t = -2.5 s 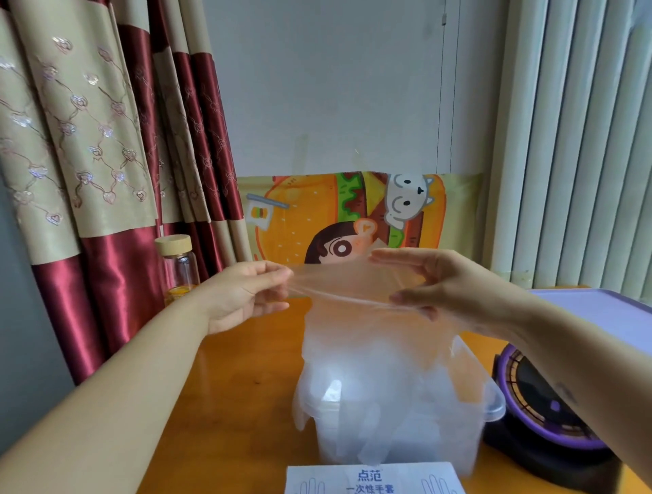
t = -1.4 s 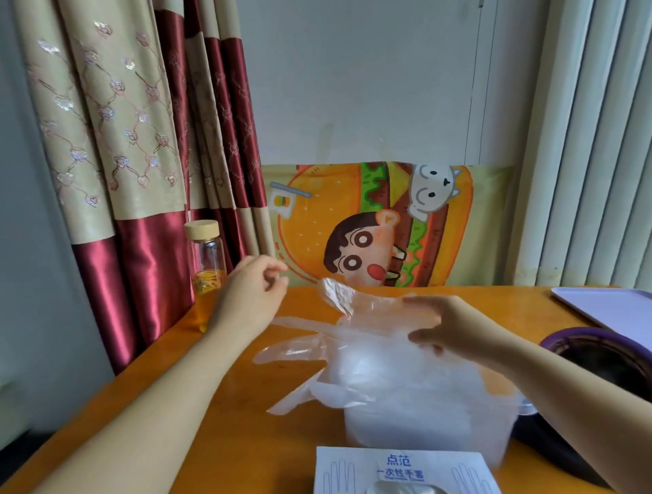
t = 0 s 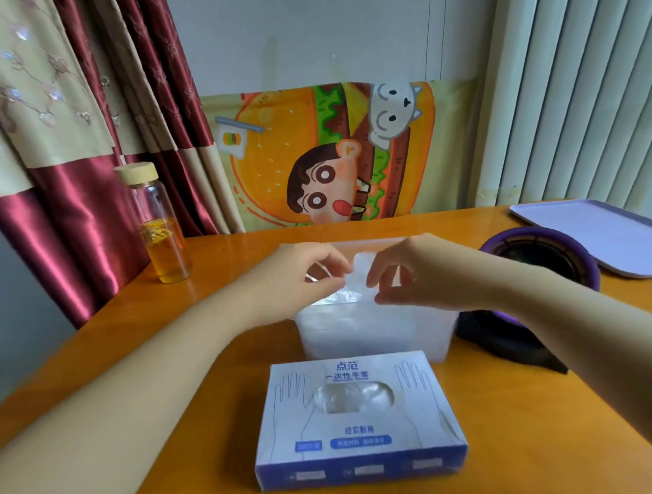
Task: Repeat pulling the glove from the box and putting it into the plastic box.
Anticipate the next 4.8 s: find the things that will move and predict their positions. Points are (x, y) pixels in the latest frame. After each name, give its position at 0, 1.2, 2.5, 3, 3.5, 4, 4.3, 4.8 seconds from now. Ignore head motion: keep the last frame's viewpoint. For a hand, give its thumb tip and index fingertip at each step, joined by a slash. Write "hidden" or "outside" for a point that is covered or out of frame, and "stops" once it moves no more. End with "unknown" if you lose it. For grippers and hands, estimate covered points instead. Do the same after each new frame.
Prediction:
clear disposable plastic glove: hidden hidden (343, 274) (317, 279) (320, 237) (337, 265) (337, 265) (344, 284)
left hand: (348, 280)/(355, 273) (365, 439)/(362, 362) (356, 431)/(339, 323) (286, 268)/(295, 260) (247, 262)/(251, 250) (334, 292)/(316, 276) (343, 292)/(328, 254) (285, 343)/(289, 317)
right hand: (370, 297)/(359, 284) (316, 399)/(315, 400) (421, 210)/(361, 203) (386, 253)/(384, 207) (379, 274)/(370, 183) (357, 278)/(372, 182) (349, 274)/(371, 186) (370, 280)/(383, 193)

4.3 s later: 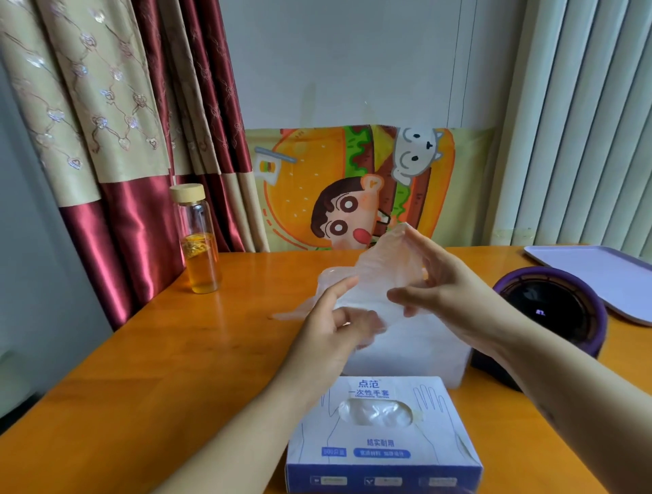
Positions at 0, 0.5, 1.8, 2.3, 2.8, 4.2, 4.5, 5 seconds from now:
clear disposable plastic glove: (372, 285) (374, 304) (365, 260) (351, 277) (399, 309) hidden hidden hidden
left hand: (378, 308)/(365, 275) (319, 351)/(323, 329) (343, 201)/(344, 200) (299, 175)/(298, 174) (377, 326)/(374, 321) (373, 466)/(378, 378) (368, 463)/(369, 367) (375, 470)/(373, 382)
right hand: (382, 294)/(403, 221) (398, 302)/(412, 228) (370, 226)/(350, 188) (383, 272)/(370, 219) (424, 316)/(410, 272) (376, 416)/(356, 409) (367, 412)/(362, 410) (343, 406)/(340, 391)

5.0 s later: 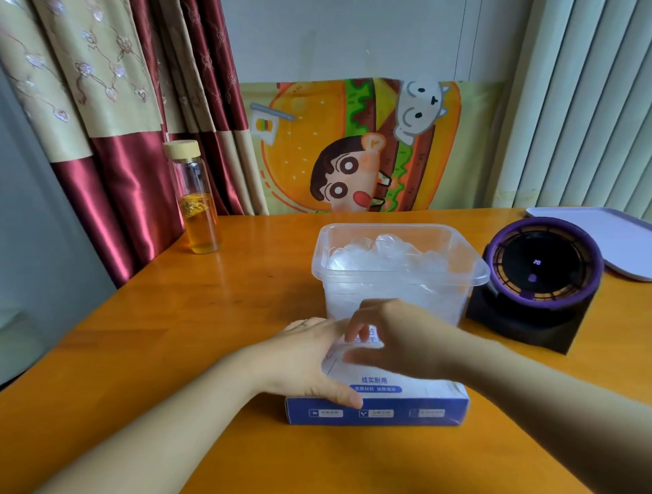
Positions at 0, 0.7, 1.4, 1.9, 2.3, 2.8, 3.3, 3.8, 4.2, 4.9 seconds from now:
clear disposable plastic glove: (351, 354) (361, 326) (392, 240) (386, 229) (352, 237) (302, 275) (360, 256) (407, 262) (387, 273) hidden
left hand: (371, 403)/(371, 329) (367, 402)/(361, 328) (351, 258)/(330, 216) (357, 192)/(349, 174) (310, 215)/(308, 205) (207, 225)/(192, 201) (327, 225)/(343, 229) (367, 270)/(383, 263) (370, 294)/(374, 270) (369, 300)/(372, 274)
right hand: (341, 348)/(338, 336) (344, 323)/(364, 324) (413, 202)/(397, 213) (433, 175)/(405, 197) (393, 213)/(417, 205) (332, 237)/(313, 227) (387, 217)/(375, 221) (430, 243)/(413, 240) (420, 277)/(398, 262) (369, 340)/(357, 307)

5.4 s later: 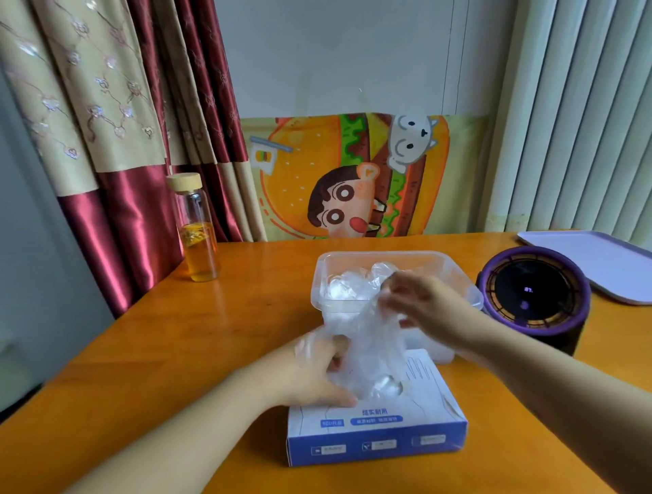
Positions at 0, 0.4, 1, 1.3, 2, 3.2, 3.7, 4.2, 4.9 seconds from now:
clear disposable plastic glove: (362, 346) (334, 288) (315, 273) (310, 269) (361, 287) (388, 304) hidden hidden hidden
clear disposable plastic glove: hidden hidden hidden hidden hidden hidden hidden (355, 387) (366, 367)
left hand: (366, 401)/(366, 361) (368, 304)/(363, 290) (325, 261)/(328, 273) (312, 253)/(323, 265) (345, 271)/(357, 260) (353, 307)/(379, 306) (367, 337)/(374, 329) (369, 429)/(370, 357) (372, 429)/(373, 366)
right hand: (374, 294)/(375, 304) (370, 257)/(363, 274) (368, 283)/(374, 287) (355, 239)/(338, 228) (363, 273)/(354, 234) (415, 312)/(411, 304) (379, 350)/(365, 345) (363, 383)/(355, 384) (365, 322)/(362, 326)

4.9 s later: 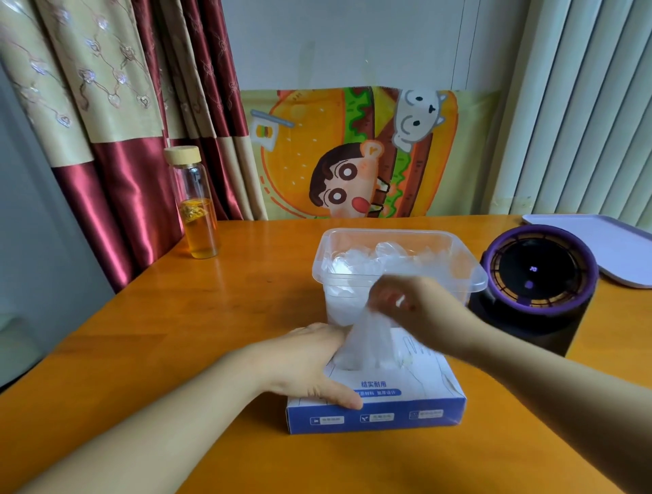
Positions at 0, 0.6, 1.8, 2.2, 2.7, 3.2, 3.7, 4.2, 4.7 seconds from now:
clear disposable plastic glove: (367, 341) (387, 284) (348, 277) (352, 250) (399, 261) (389, 280) hidden hidden hidden
clear disposable plastic glove: hidden hidden hidden hidden hidden hidden hidden (355, 362) (368, 350)
left hand: (371, 401)/(374, 341) (387, 282)/(349, 186) (348, 239)/(353, 245) (281, 203)/(284, 205) (375, 281)/(381, 263) (362, 293)/(380, 289) (374, 259)/(385, 246) (363, 400)/(369, 334) (362, 396)/(370, 338)
right hand: (366, 297)/(363, 301) (400, 268)/(385, 279) (365, 244)/(373, 232) (371, 214)/(355, 193) (427, 264)/(422, 241) (408, 293)/(396, 271) (391, 260)/(385, 237) (373, 363)/(352, 357) (368, 322)/(365, 323)

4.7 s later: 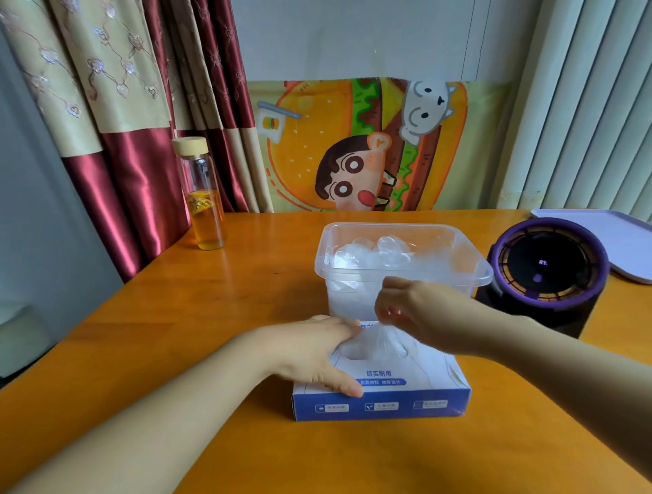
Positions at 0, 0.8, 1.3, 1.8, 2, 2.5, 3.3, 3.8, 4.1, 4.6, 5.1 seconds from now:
clear disposable plastic glove: (375, 341) (380, 274) (388, 250) (375, 244) (362, 243) (319, 250) (405, 263) (394, 275) (390, 278) hidden hidden
left hand: (369, 386)/(377, 329) (382, 332)/(373, 289) (346, 238)/(355, 244) (337, 235)/(347, 236) (324, 234)/(334, 235) (218, 218)/(212, 200) (388, 280)/(386, 259) (362, 284)/(380, 266) (360, 279)/(379, 270) (382, 293)/(386, 281) (377, 392)/(383, 334)
right hand: (375, 314)/(372, 314) (392, 234)/(393, 259) (415, 216)/(399, 241) (402, 218)/(395, 229) (387, 238)/(381, 240) (343, 253)/(326, 213) (422, 277)/(417, 252) (416, 275)/(409, 267) (405, 277)/(403, 268) (389, 328)/(368, 321) (371, 306)/(369, 307)

